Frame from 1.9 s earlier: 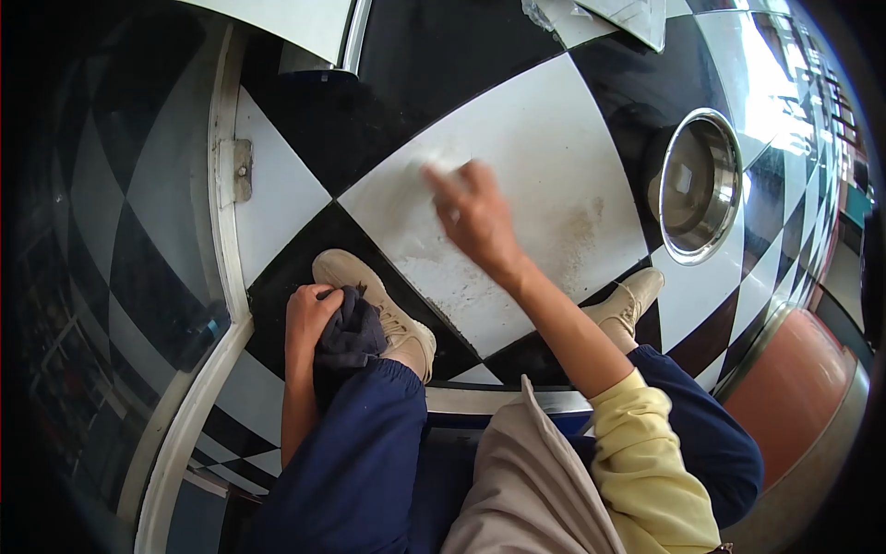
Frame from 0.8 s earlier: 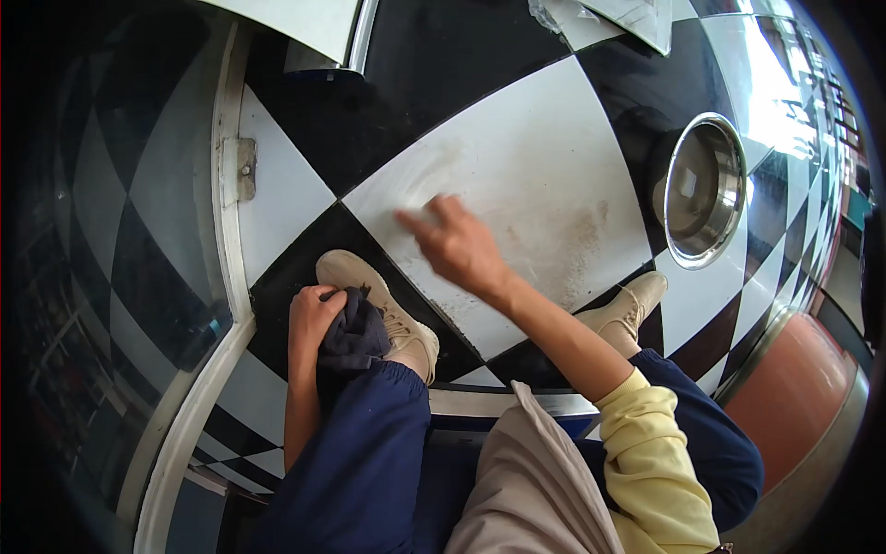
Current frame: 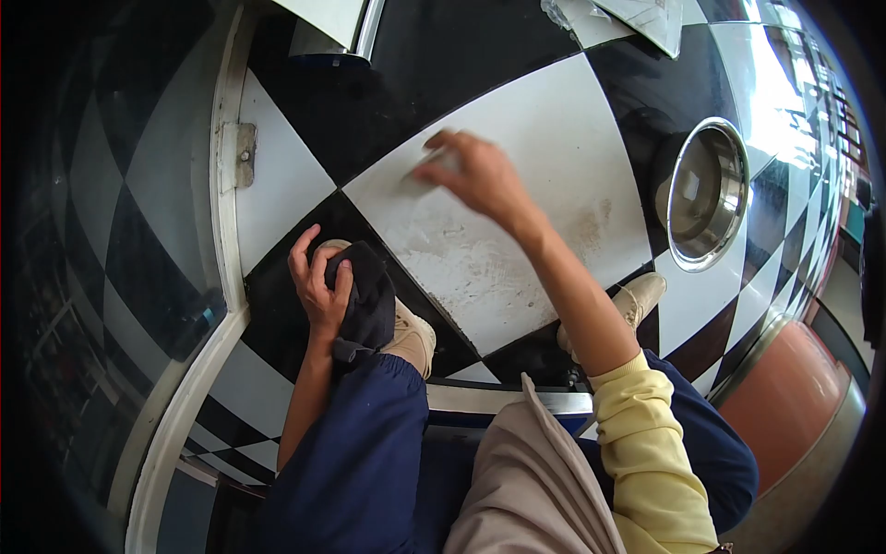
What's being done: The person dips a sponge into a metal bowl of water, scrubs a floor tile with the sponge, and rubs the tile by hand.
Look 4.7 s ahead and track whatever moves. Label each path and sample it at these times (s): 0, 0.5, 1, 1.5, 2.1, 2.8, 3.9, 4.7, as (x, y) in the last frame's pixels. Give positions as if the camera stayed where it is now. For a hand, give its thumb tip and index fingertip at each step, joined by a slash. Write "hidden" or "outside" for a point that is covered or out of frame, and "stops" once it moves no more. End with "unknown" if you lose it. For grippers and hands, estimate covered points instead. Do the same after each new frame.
white sponge: (431, 170) (440, 154) (454, 129) (410, 182) (407, 185) (392, 183) (368, 172) (364, 140)
left hand: (343, 262)/(338, 254) (357, 254)/(351, 253) (359, 249)/(352, 250) (358, 246)/(351, 248) (358, 246)/(350, 247) (359, 245)/(351, 248) (351, 249)/(344, 248) (349, 248)/(342, 248)
right hand: (429, 155)/(449, 136) (423, 165)/(438, 143) (439, 133)/(452, 117) (413, 161)/(427, 139) (408, 168)/(420, 147) (388, 174)/(404, 153) (354, 180)/(369, 159) (346, 159)/(357, 139)

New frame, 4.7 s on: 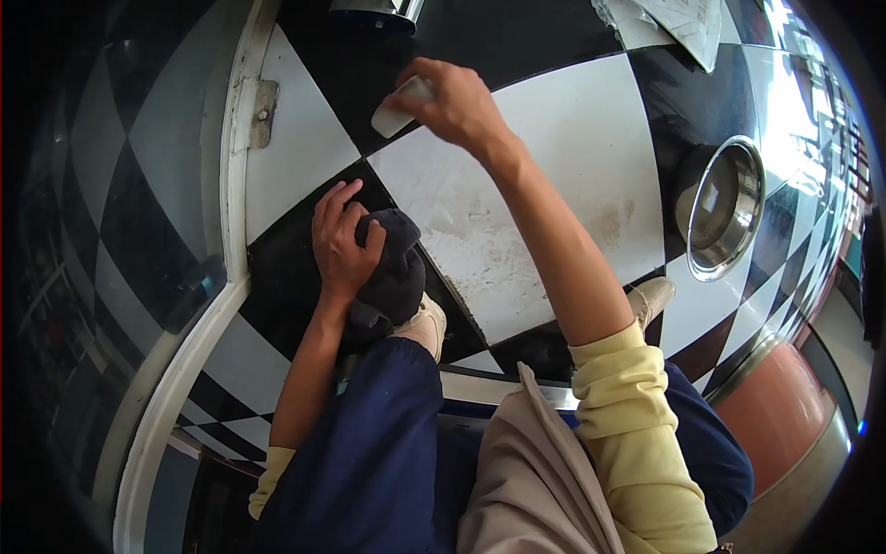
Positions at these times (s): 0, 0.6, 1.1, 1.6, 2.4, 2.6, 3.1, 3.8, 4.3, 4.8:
white sponge: (400, 108) (417, 118) (412, 212) (387, 164) (422, 241) (403, 192) (422, 243) (413, 227) (442, 181) (439, 197)
left hand: (369, 222)/(361, 221) (368, 222)/(361, 221) (355, 224)/(352, 219) (345, 226)/(340, 225) stops
right hand: (379, 126)/(391, 107) (397, 133)/(409, 111) (403, 206)/(393, 182) (382, 187)/(372, 165) (407, 236)/(396, 215) (398, 209)/(388, 186) (412, 239)/(401, 215) (403, 224)/(394, 202) (433, 201)/(431, 173) (432, 202)/(435, 176)

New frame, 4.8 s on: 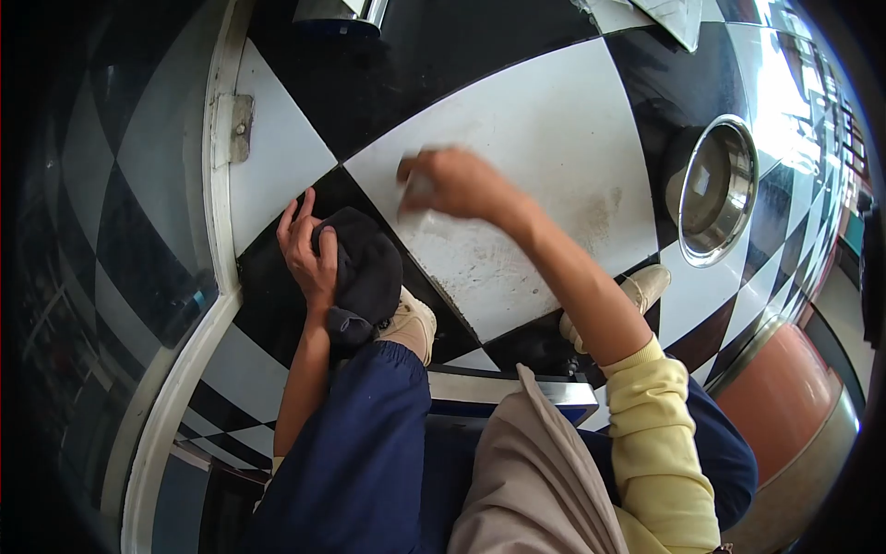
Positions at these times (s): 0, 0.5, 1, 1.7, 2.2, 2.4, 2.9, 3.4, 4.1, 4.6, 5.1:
white sponge: (415, 198) (417, 195) (408, 195) (440, 200) (426, 204) (441, 184) (429, 236) (436, 182) (500, 143) (446, 178) (491, 145)
right hand: (408, 204)/(411, 177) (409, 210)/(409, 182) (401, 205)/(403, 177) (437, 206)/(442, 180) (421, 222)/(425, 195) (428, 203)/(437, 177) (422, 239)/(427, 210) (419, 198)/(427, 172) (480, 150)/(493, 134) (443, 170)/(460, 148) (465, 155)/(485, 138)

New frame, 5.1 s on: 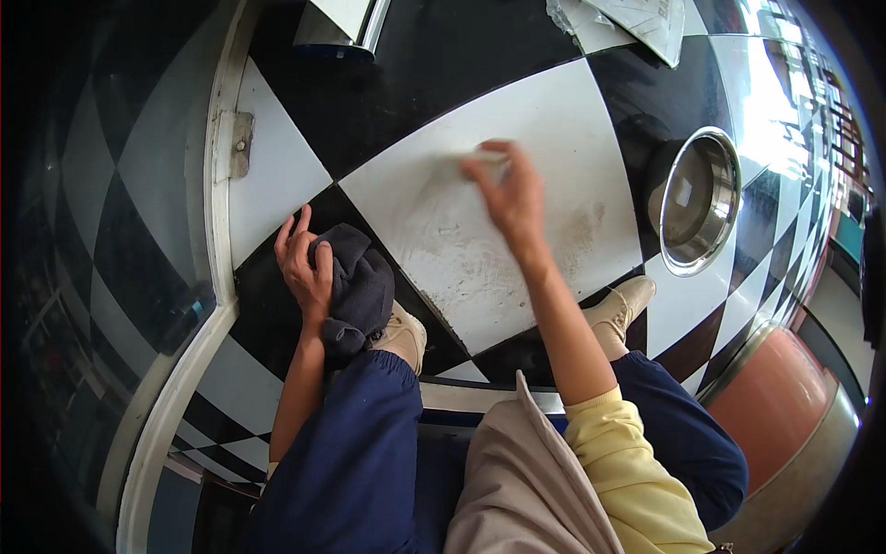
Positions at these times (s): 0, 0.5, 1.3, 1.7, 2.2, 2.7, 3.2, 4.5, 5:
white sponge: (478, 165) (429, 205) (468, 148) (459, 159) (420, 204) (423, 177) (379, 204) (472, 148) (449, 155)
right hand: (454, 175)/(472, 158) (427, 199)/(444, 178) (441, 158)/(462, 145) (438, 168)/(459, 151) (411, 201)/(424, 177) (408, 190)/(423, 169) (368, 206)/(378, 179) (463, 146)/(477, 127) (434, 163)/(453, 144)

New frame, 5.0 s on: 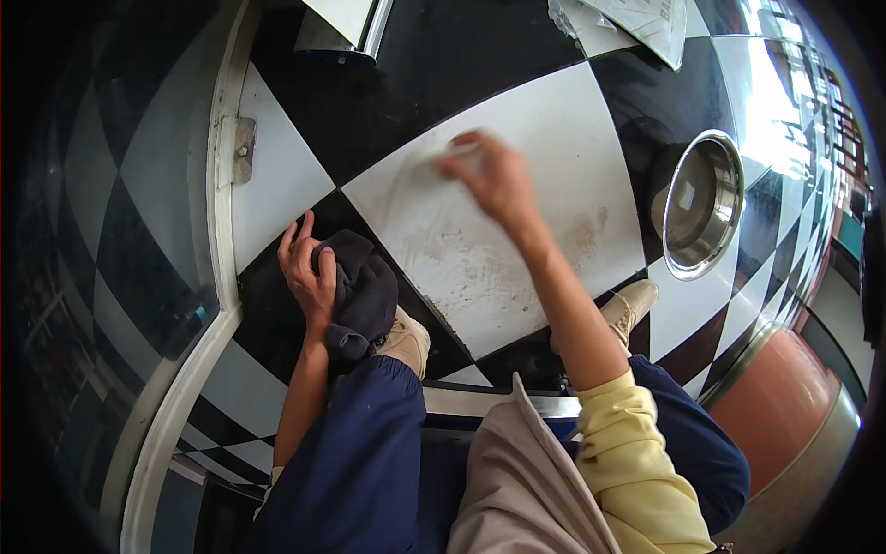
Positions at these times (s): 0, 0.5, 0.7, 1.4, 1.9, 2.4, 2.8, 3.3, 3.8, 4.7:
white sponge: (451, 161) (427, 152) (403, 186) (448, 223) (499, 161) (459, 216) (470, 211) (497, 174) (498, 181) (467, 201)
right hand: (437, 169)/(455, 150) (422, 151)/(444, 138) (406, 178)/(426, 158) (450, 206)/(461, 181) (481, 168)/(496, 151) (464, 203)/(480, 182) (471, 203)/(484, 182) (476, 189)/(489, 167) (489, 183)/(501, 166) (458, 206)/(469, 181)

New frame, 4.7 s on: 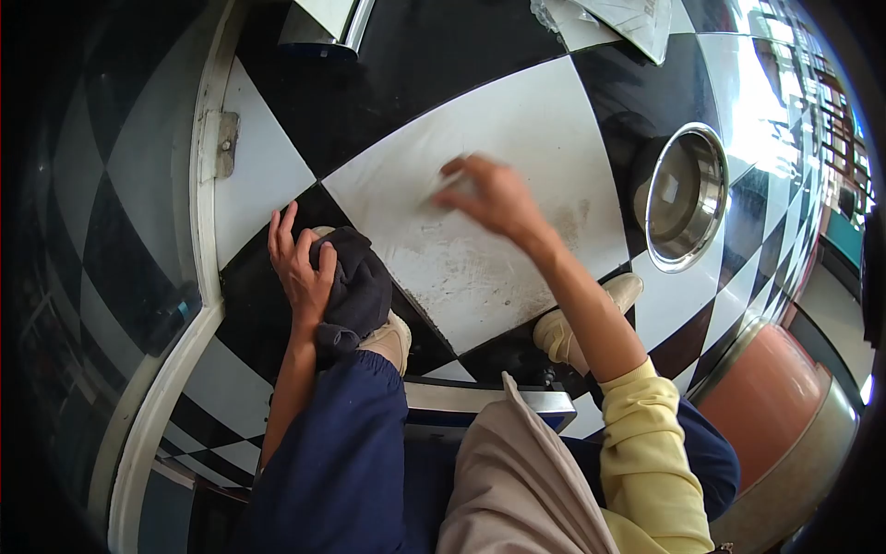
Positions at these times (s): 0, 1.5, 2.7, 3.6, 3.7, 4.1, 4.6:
white sponge: (447, 193) (490, 140) (500, 151) (471, 117) (491, 108) (567, 84) (558, 76)
right hand: (438, 197)/(449, 173) (481, 135)/(494, 127) (493, 149)/(509, 138) (462, 111)/(482, 104) (487, 103)/(505, 98) (574, 70)/(581, 77) (569, 68)/(576, 73)

